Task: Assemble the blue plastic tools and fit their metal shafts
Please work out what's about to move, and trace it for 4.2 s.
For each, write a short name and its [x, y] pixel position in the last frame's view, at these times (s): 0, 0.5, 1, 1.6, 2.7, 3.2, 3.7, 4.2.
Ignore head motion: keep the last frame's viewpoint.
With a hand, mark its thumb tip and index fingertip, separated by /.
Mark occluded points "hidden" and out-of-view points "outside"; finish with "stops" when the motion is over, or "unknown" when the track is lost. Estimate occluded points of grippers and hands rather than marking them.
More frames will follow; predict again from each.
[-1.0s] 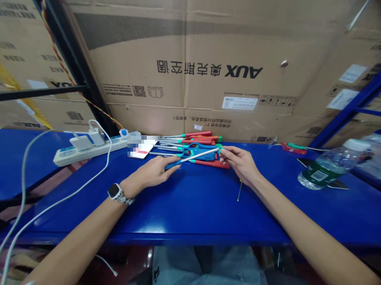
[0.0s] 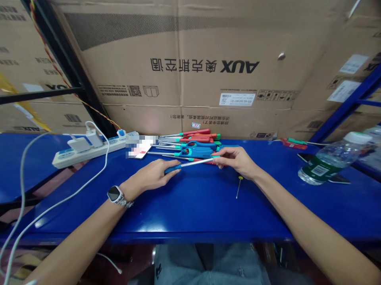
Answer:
blue utility lighter with metal shaft: [175, 168] [175, 167] [181, 163] [187, 162] [199, 156] [196, 155] [200, 146] [201, 144]
small green plastic collar: [215, 158] [214, 156] [207, 154] [194, 159] [206, 153] [203, 153] [205, 139] [204, 136]
left hand: [181, 171]/[181, 171] [181, 170]/[182, 169] [186, 166]/[186, 165] [194, 165]/[193, 167] [179, 166]/[179, 166] [178, 165]/[178, 166] [205, 164]/[193, 168] [209, 170]/[195, 173]
right hand: [213, 160]/[214, 159] [213, 156]/[212, 155] [204, 146]/[203, 153] [194, 155]/[197, 156] [206, 147]/[210, 153] [201, 147]/[204, 152] [190, 134]/[191, 154] [176, 141]/[191, 159]

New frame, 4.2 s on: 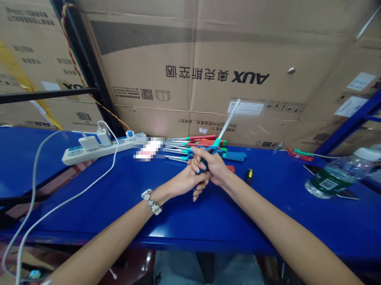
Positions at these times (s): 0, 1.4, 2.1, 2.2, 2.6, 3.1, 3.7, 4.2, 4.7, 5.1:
blue utility lighter with metal shaft: [211, 150] [203, 155] [202, 156] [202, 156] [194, 154] [191, 164] [177, 181] stops
small green plastic collar: [217, 143] [199, 148] [196, 149] [196, 149] [188, 147] [183, 160] [176, 172] [171, 182] stops
black and yellow screwdriver: [248, 180] [248, 180] [248, 180] [248, 180] [248, 180] [248, 180] [248, 180] [249, 187] [243, 164] [202, 146]
left hand: [218, 176]/[203, 179] [203, 136]/[204, 145] [214, 154]/[211, 157] [217, 157]/[213, 161] [212, 151]/[208, 156] [197, 163]/[190, 179] [202, 189]/[201, 182] [238, 182]/[236, 184] [236, 156]/[230, 164] [193, 145]/[191, 150]
right hand: [188, 146]/[202, 164] [201, 170]/[205, 172] [191, 170]/[208, 178] [193, 169]/[206, 180] [194, 167]/[201, 179] [203, 173]/[209, 184] [211, 171]/[208, 177] [241, 180]/[245, 173] [229, 163]/[239, 162] [191, 151]/[203, 145]

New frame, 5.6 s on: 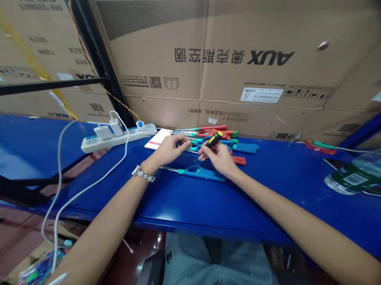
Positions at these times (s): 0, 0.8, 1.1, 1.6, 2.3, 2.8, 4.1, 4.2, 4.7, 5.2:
blue utility lighter with metal shaft: [188, 172] [179, 166] [179, 167] [179, 167] [179, 167] [179, 166] [184, 166] stops
small green plastic collar: [180, 171] [175, 168] [172, 167] [173, 167] [173, 167] [173, 167] hidden hidden hidden hidden
black and yellow screwdriver: [210, 143] [246, 142] [245, 142] [243, 139] [234, 139] [230, 139] [229, 138] [228, 138] [224, 139] [233, 139]
left hand: [192, 141]/[190, 148] [210, 172]/[208, 164] [214, 164]/[213, 164] [213, 164]/[214, 167] [214, 170]/[214, 163] [214, 170]/[214, 163] [230, 129]/[231, 129] [237, 131]/[230, 126] [225, 126]/[225, 127] [214, 174]/[210, 168]
right hand: [199, 145]/[202, 146] [231, 141]/[232, 144] [231, 140]/[231, 144] [223, 142]/[228, 145] [217, 142]/[222, 142] [213, 143]/[218, 143] [215, 145]/[217, 148] [213, 144]/[216, 145] [214, 144]/[212, 145] [215, 143]/[220, 138]

